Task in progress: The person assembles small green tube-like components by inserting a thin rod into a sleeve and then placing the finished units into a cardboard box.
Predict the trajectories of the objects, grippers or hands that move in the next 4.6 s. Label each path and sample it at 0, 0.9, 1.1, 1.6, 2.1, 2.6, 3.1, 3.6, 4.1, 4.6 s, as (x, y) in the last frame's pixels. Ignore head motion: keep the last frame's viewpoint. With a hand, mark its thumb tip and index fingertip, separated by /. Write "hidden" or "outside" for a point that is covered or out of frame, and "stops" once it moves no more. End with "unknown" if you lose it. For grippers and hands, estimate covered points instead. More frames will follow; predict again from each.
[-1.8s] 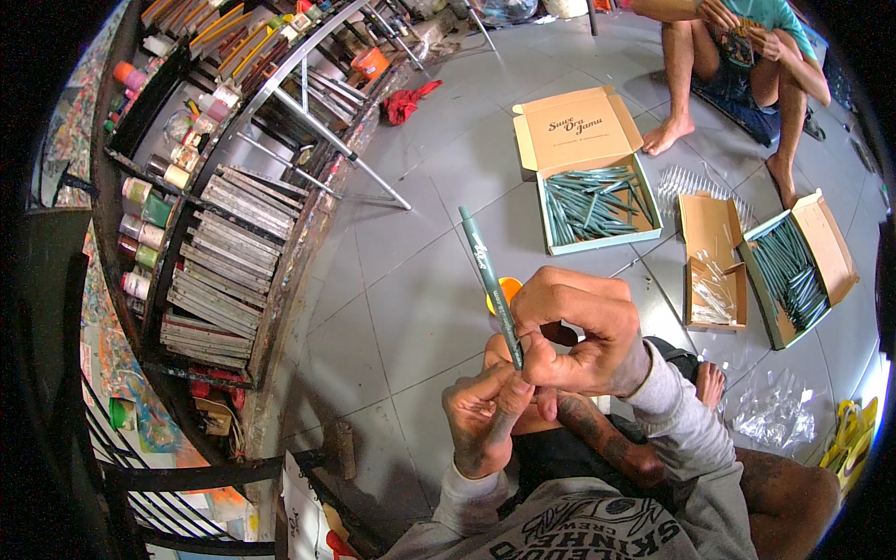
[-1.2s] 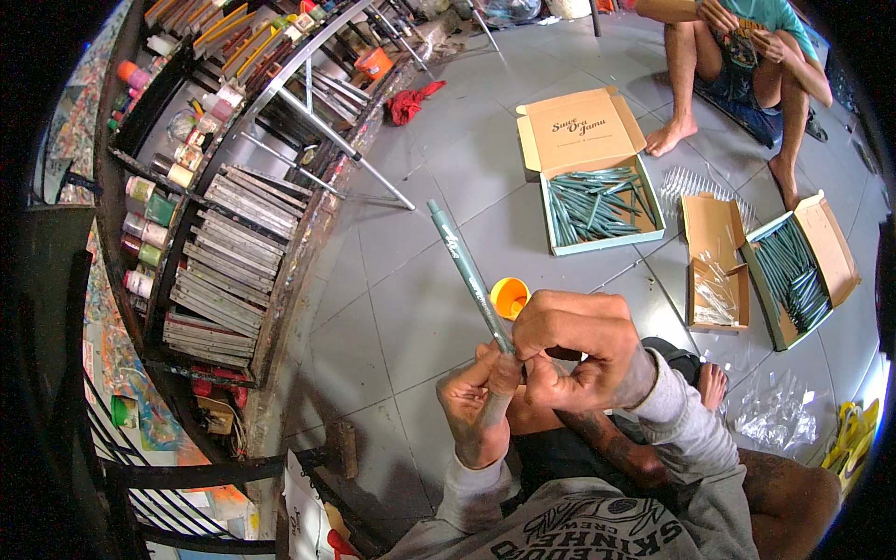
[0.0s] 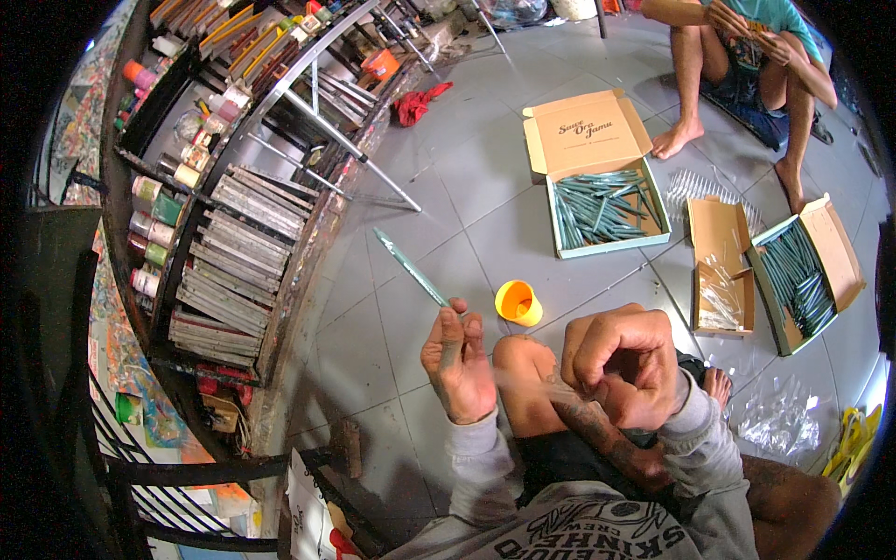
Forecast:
green pen: hidden hidden hidden hidden hidden (776, 375) (758, 351) (719, 365) (628, 376) (600, 348)
left hand: (442, 313)/(456, 297) (544, 196)/(548, 215) (608, 246)/(606, 252) (767, 492)/(771, 487) (709, 411)/(712, 405) (780, 364)/(785, 376) (763, 339)/(777, 359) (725, 375)/(720, 395) (627, 374)/(652, 390) (588, 368)/(582, 364)
right hand: (585, 393)/(601, 384) (793, 282)/(797, 289) (829, 389)/(834, 388) (784, 414)/(788, 410) (805, 329)/(818, 324) (795, 397)/(791, 391) (783, 397)/(793, 368) (750, 372)/(747, 370) (631, 352)/(620, 346) (593, 325)/(591, 318)

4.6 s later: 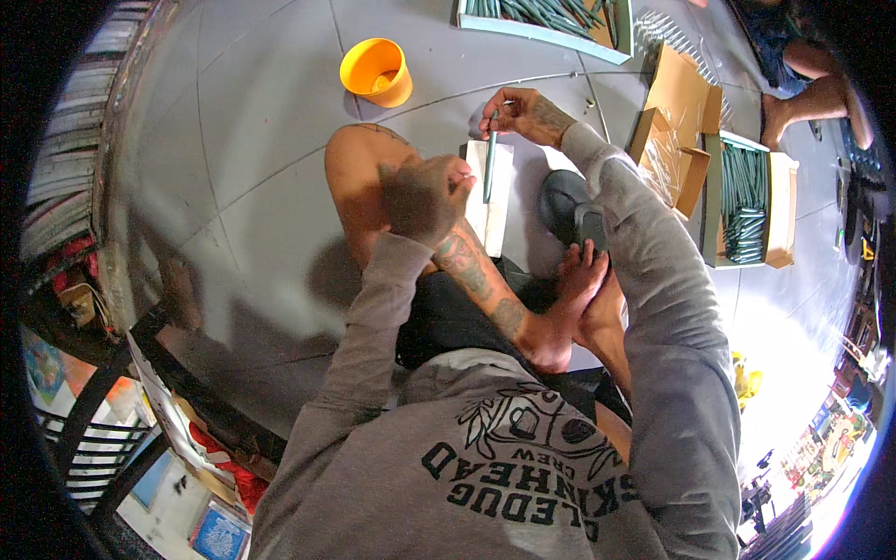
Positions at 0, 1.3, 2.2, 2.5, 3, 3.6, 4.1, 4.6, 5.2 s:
left hand: (470, 181)/(463, 175) (480, 163)/(470, 139) (486, 139)/(479, 124) (480, 146)/(473, 129) (476, 142)/(470, 128) (473, 134)/(468, 118) (490, 143)/(474, 129) (489, 140)/(481, 131) (487, 136)/(484, 131)
right hand: (488, 124)/(485, 115) (479, 149)/(502, 109) (474, 197)/(500, 145) (473, 200)/(496, 146) (473, 202)/(492, 146) (539, 153)/(562, 123) (693, 184)/(697, 177) (487, 208)/(495, 191) (483, 209)/(491, 190)

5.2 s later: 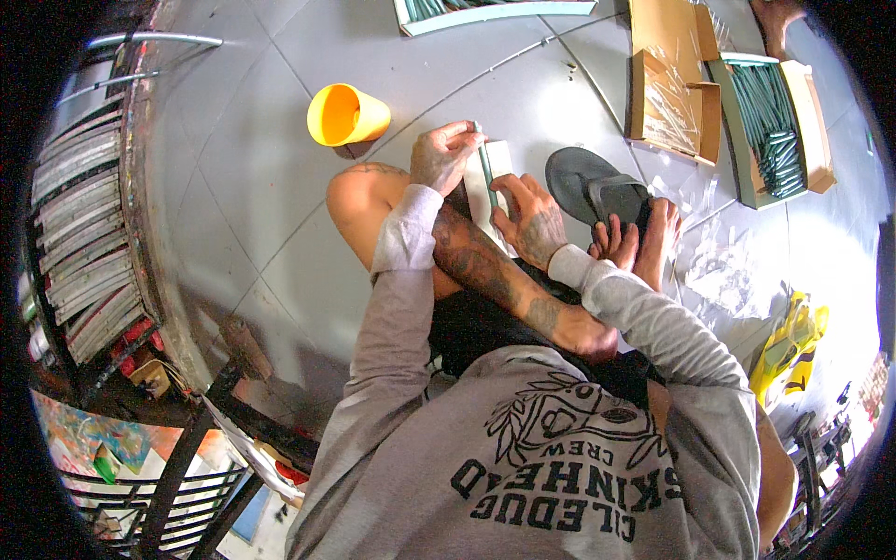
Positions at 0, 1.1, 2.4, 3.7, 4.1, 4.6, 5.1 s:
clear plastic sleeve: hidden (665, 95) (740, 113) (824, 321) (833, 346) (841, 345) (841, 359)
left hand: (479, 136)/(477, 129) (470, 131)/(458, 117) (555, 143)/(506, 114) (813, 338)/(803, 322) (815, 374)/(798, 358) (824, 355)/(808, 345) (824, 385)/(814, 368)
right hand: (497, 211)/(499, 190) (670, 102)/(675, 97) (745, 137)/(739, 123) (849, 314)/(840, 312) (868, 324)/(860, 319) unknown

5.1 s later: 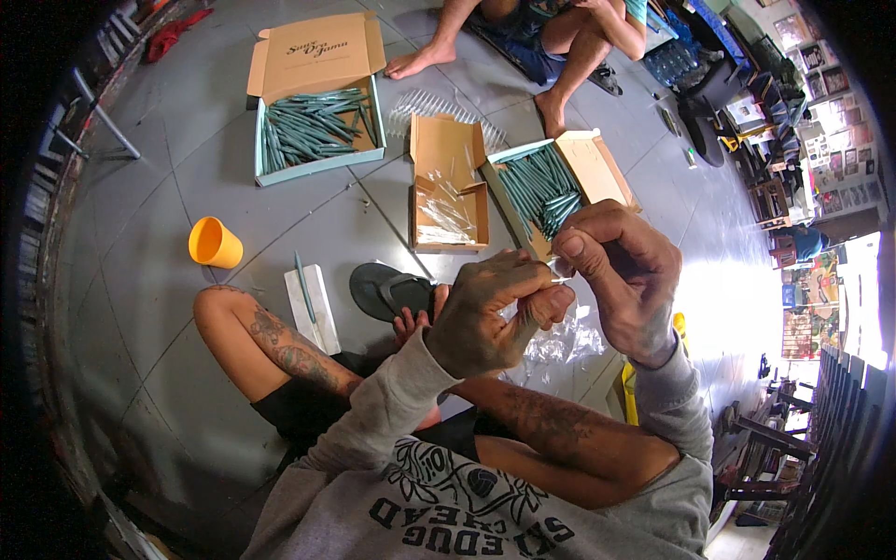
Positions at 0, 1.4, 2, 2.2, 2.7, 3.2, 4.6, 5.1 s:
clear plastic sleeve: (557, 272) (477, 302) (506, 286) (503, 290) (492, 286) (491, 286) (482, 288) (488, 282)
left hand: (566, 304)/(554, 304) (468, 307)/(479, 306) (379, 273)/(380, 260) (389, 270)/(387, 267) (403, 256)/(399, 254) (476, 301)/(479, 294) (470, 296)/(474, 292) (478, 298)/(475, 289)
right hand: (567, 243)/(567, 247) (495, 306)/(489, 289) (529, 262)/(516, 250) (521, 276)/(509, 267) (514, 275)/(504, 269) (503, 273)/(496, 275) (498, 300)/(494, 286) (502, 304)/(499, 288)

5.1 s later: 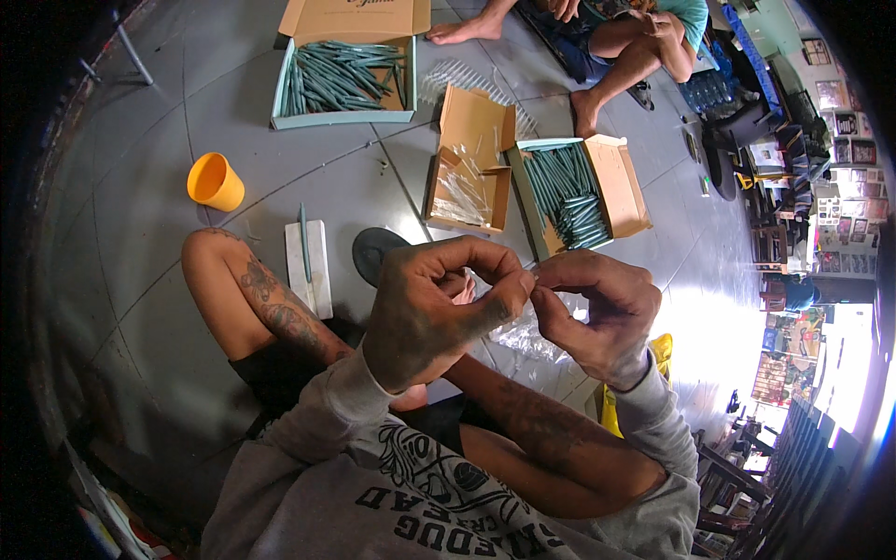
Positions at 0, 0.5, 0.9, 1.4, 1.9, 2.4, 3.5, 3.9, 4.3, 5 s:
left hand: (523, 292)/(517, 281) (527, 294)/(511, 292) (532, 298)/(516, 304) (523, 286)/(525, 294) (530, 306)/(518, 293) (532, 300)/(528, 291) (534, 300)/(522, 294) (526, 290)/(516, 285) stops

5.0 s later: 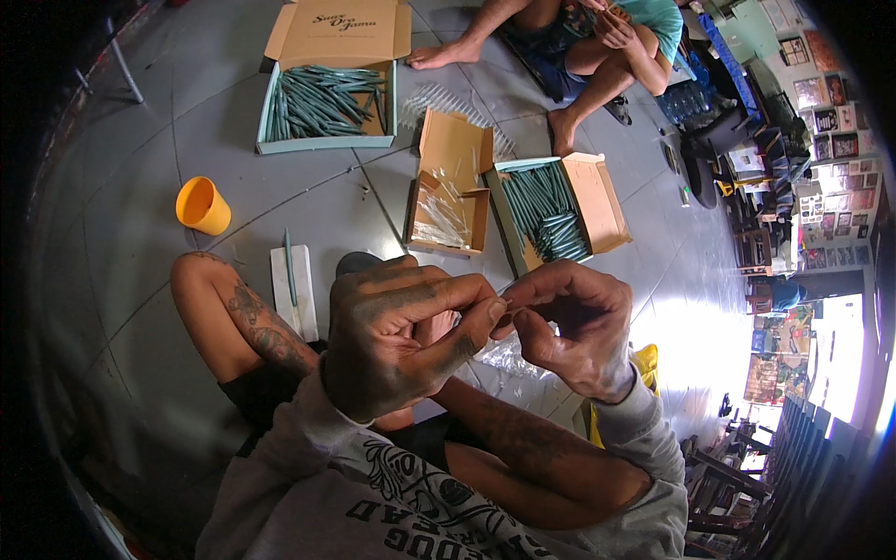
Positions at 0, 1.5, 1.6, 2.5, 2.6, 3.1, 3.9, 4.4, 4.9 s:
left hand: (497, 312)/(489, 300) (505, 341)/(493, 317) (505, 340)/(495, 316) (509, 324)/(497, 317) (509, 327)/(497, 317) (506, 329)/(498, 309) (503, 323)/(496, 304) (501, 329)/(498, 307) (509, 327)/(505, 296)

